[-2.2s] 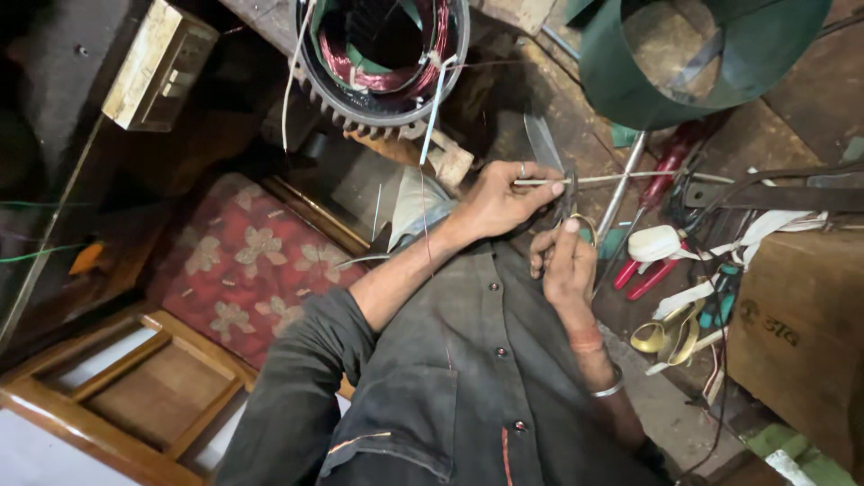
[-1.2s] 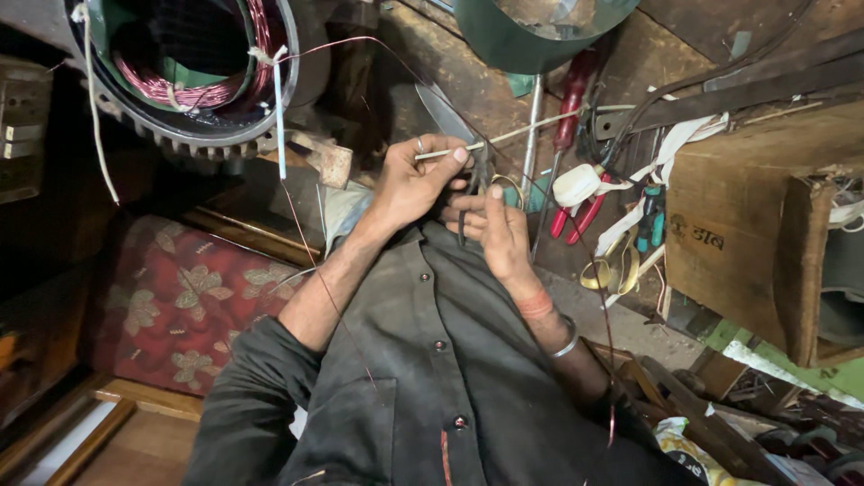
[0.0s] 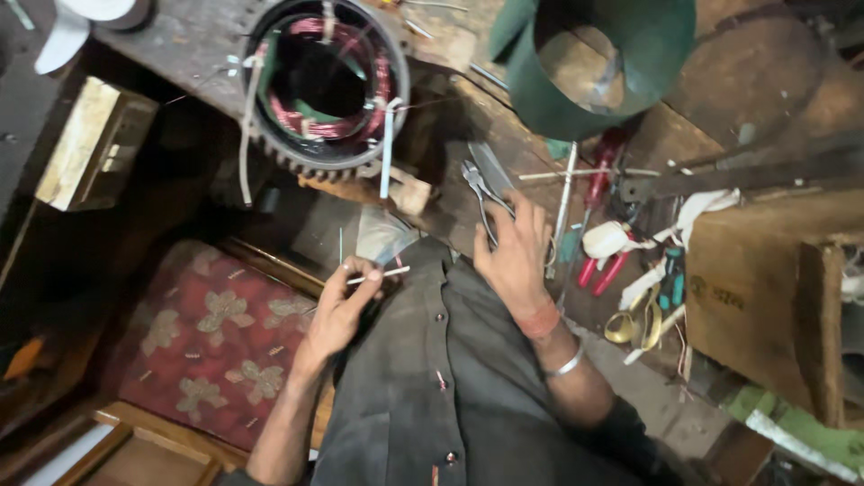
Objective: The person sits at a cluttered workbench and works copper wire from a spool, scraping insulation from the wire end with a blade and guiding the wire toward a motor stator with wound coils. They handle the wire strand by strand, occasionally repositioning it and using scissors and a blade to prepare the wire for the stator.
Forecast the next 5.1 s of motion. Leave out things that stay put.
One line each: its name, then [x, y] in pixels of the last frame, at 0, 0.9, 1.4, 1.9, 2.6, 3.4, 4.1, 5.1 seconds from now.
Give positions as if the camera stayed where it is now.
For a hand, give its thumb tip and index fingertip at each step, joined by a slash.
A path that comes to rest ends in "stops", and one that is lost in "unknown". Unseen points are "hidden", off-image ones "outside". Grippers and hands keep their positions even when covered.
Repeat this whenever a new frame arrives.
metal cutting pliers: [482, 193] [455, 210] stops
short white insulation sleeve: [379, 274] [370, 259] [337, 388] [309, 400] [286, 388] [238, 238] [177, 216] [213, 103]
copper lead wire: hidden [236, 220] [288, 356] [262, 365] [254, 342] [222, 190] [208, 164] [242, 253]
left hand: [381, 272]/[379, 278] [238, 330]/[267, 314] [258, 343]/[287, 337] [239, 353]/[262, 347] [240, 337]/[256, 329] [210, 195]/[207, 174] [195, 180]/[183, 149] [228, 122]/[280, 150]
right hand: [479, 229]/[488, 210] [402, 256]/[392, 243] [348, 389]/[367, 367] [335, 388]/[344, 378] [314, 365]/[326, 367] [262, 220]/[273, 220] [229, 241]/[261, 225] [250, 323]/[253, 317]

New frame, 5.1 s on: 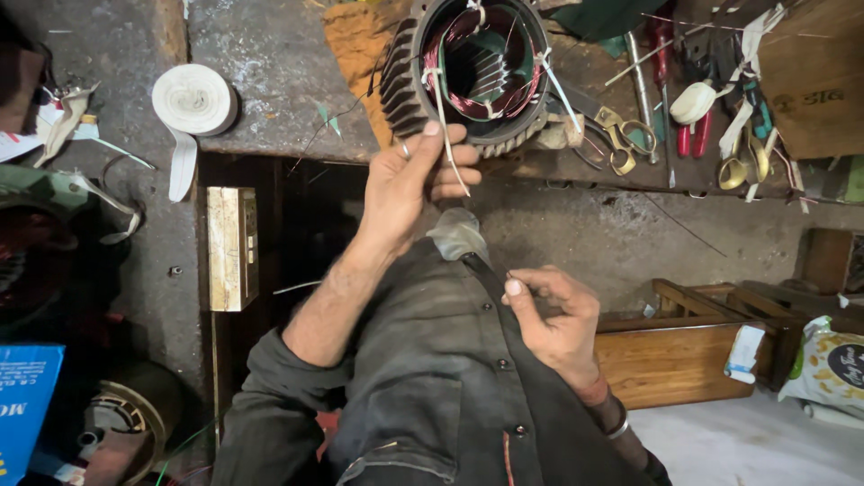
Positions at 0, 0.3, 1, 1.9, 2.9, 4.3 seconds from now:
short white insulation sleeve: [440, 108] [438, 80] stops
brass-handled scissors: [606, 121] [606, 121] [606, 121] [606, 121] [592, 106] [578, 106]
copper lead wire: [479, 229] [453, 218] hidden hidden hidden [426, 212]
left hand: [429, 128]/[462, 135] [450, 204]/[470, 205] [430, 187]/[389, 106] [421, 186]/[371, 106] [398, 270]/[412, 307] [445, 240]/[455, 232]
right hand: [511, 281]/[511, 275] [498, 305]/[493, 299] [499, 158]/[560, 92] [587, 157]/[599, 142] [604, 119]/[607, 103] outside

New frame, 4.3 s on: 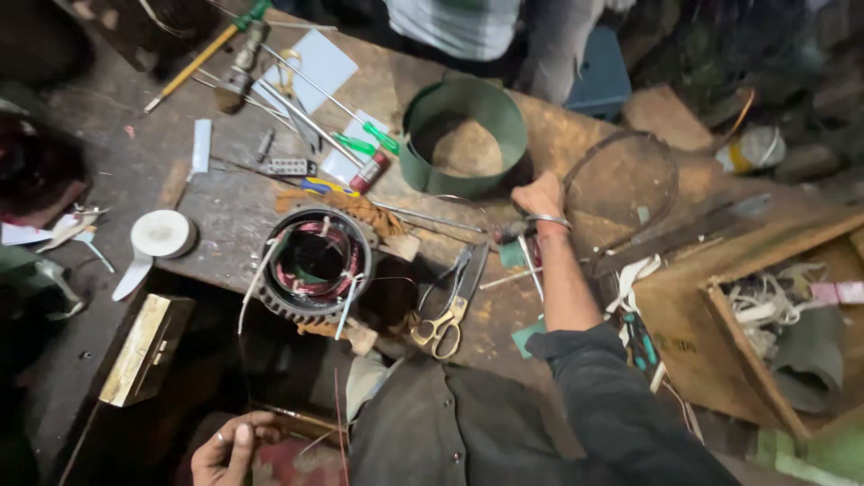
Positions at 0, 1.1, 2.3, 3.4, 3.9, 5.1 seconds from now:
dark flat scraping blade: hidden [492, 417] hidden [271, 351] hidden [211, 433]
copper lead wire: [246, 375] [246, 391] [224, 390] [246, 385] [228, 382] [239, 375]
left hand: [252, 405]/[270, 400] [228, 461]/[229, 479] [225, 449]/[218, 464] [207, 447]/[218, 471] [232, 452]/[219, 459] [191, 434]/[194, 453]
right hand: [511, 182]/[527, 181] [497, 428]/[511, 422] [290, 398]/[276, 391] [285, 365]/[270, 355] [302, 376]/[289, 380] [240, 421]/[225, 411]

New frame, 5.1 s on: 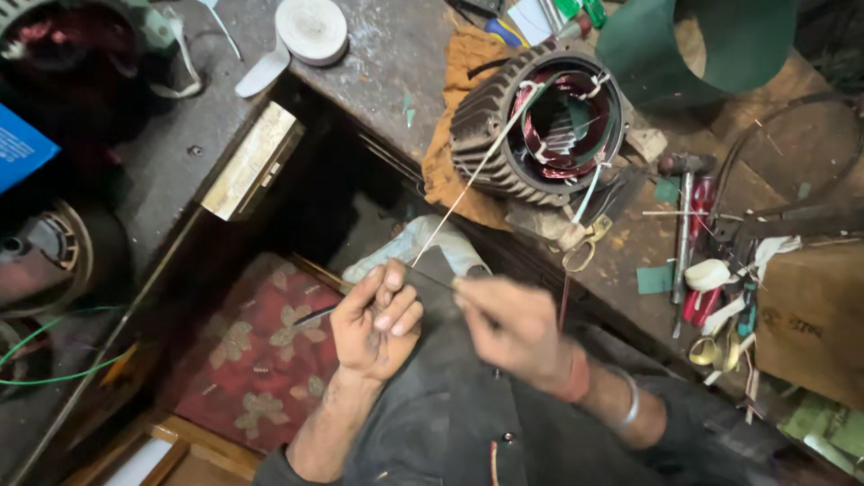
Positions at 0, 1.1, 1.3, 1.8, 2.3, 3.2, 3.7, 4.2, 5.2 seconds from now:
dark flat scraping blade: [440, 283] [497, 212] [501, 207] [473, 238] [494, 231] [532, 218] [536, 221] [450, 288] [495, 202]
copper lead wire: [437, 229] [436, 231] [438, 227] [433, 230] [432, 235] [419, 207] [401, 195] [450, 239] [441, 227]
left hand: [374, 275]/[382, 296] [408, 331]/[410, 310] [403, 319]/[405, 308] [404, 342]/[413, 303] [403, 289]/[408, 300] [393, 263]/[388, 237] [366, 235]/[367, 209] [422, 282]/[434, 300] [405, 286]/[421, 296]
right hand: [471, 280]/[465, 266] [515, 240]/[511, 233] [508, 230]/[511, 210] [498, 245]/[495, 254] [478, 286]/[470, 283] [534, 248]/[540, 231] [543, 254]/[546, 240] [472, 281]/[468, 269] [511, 229]/[502, 215]

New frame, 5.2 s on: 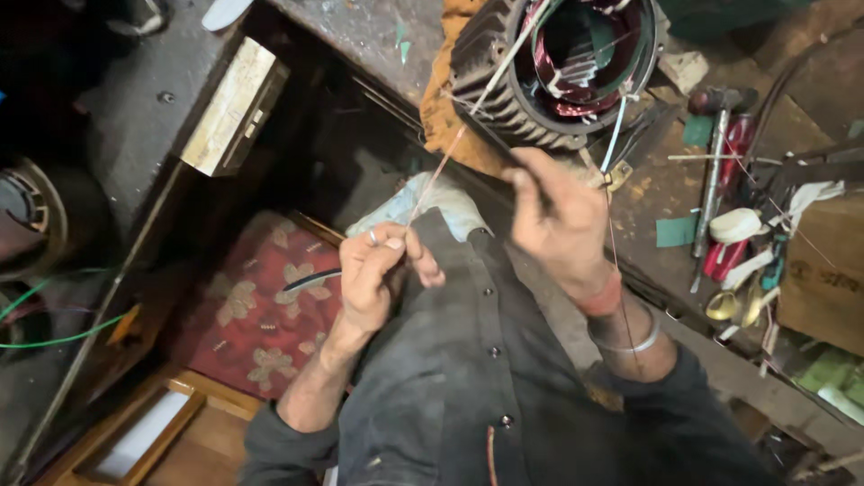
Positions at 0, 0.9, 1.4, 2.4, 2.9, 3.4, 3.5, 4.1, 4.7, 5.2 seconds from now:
dark flat scraping blade: [494, 143] hidden hidden [413, 233] hidden hidden hidden [527, 160] [515, 157] [504, 154]
copper lead wire: [435, 175] [422, 175] [420, 176] [424, 174] [430, 180] [429, 177] [424, 182] [428, 147] [440, 193] [438, 191]
left hand: [396, 241]/[414, 251] [372, 226]/[379, 247] [367, 230]/[370, 248] [379, 235]/[395, 247] [399, 230]/[394, 223] [379, 235]/[388, 250] [374, 237]/[381, 254] [415, 226]/[435, 179] [412, 239]/[424, 253] [404, 242]/[419, 259]
right hand: [512, 175]/[501, 158] [500, 188]/[491, 190] [497, 185]/[486, 189] [447, 239]/[440, 216] [496, 233]/[480, 222] [505, 184]/[490, 187] [486, 235]/[473, 229] [538, 195]/[541, 176] [500, 238]/[485, 230] [525, 186]/[515, 170]

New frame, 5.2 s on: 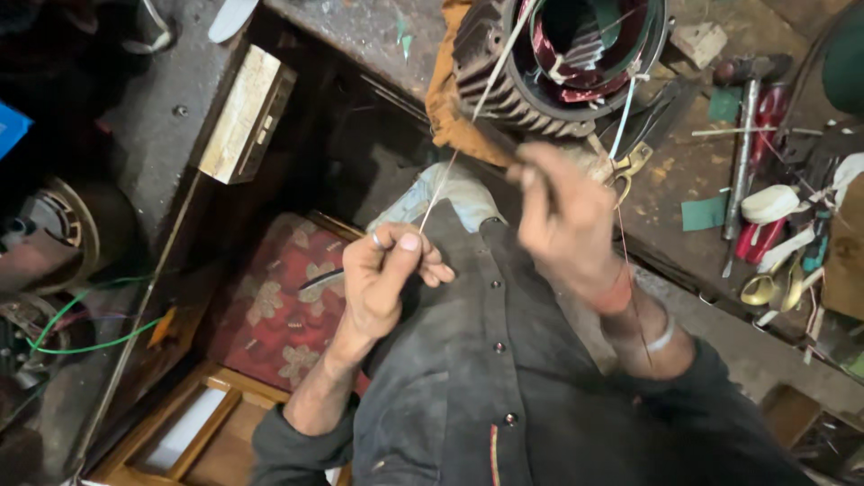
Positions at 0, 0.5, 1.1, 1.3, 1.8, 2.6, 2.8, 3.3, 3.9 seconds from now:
dark flat scraping blade: [502, 146] [484, 148] [451, 212] [438, 236] [462, 197] [499, 139] [497, 151] [494, 175] [490, 199]
copper lead wire: [440, 186] [433, 182] [433, 176] [431, 175] [433, 179] [433, 175] [431, 173] [436, 178] [361, 89]
left hand: [408, 240]/[424, 256] [396, 230]/[409, 247] [399, 224]/[395, 221] [392, 215]/[393, 216] [397, 223]/[397, 219] [389, 224]/[398, 242] [385, 226]/[396, 243] [390, 231]/[405, 254] [351, 142]/[312, 99]
right hand: [525, 178]/[514, 162] [521, 181]/[503, 178] [494, 247]/[469, 229] [476, 238]/[449, 208] [491, 229]/[458, 213] [522, 174]/[508, 159] [512, 222]/[491, 216] [511, 219]/[504, 200] [515, 233]/[516, 211]

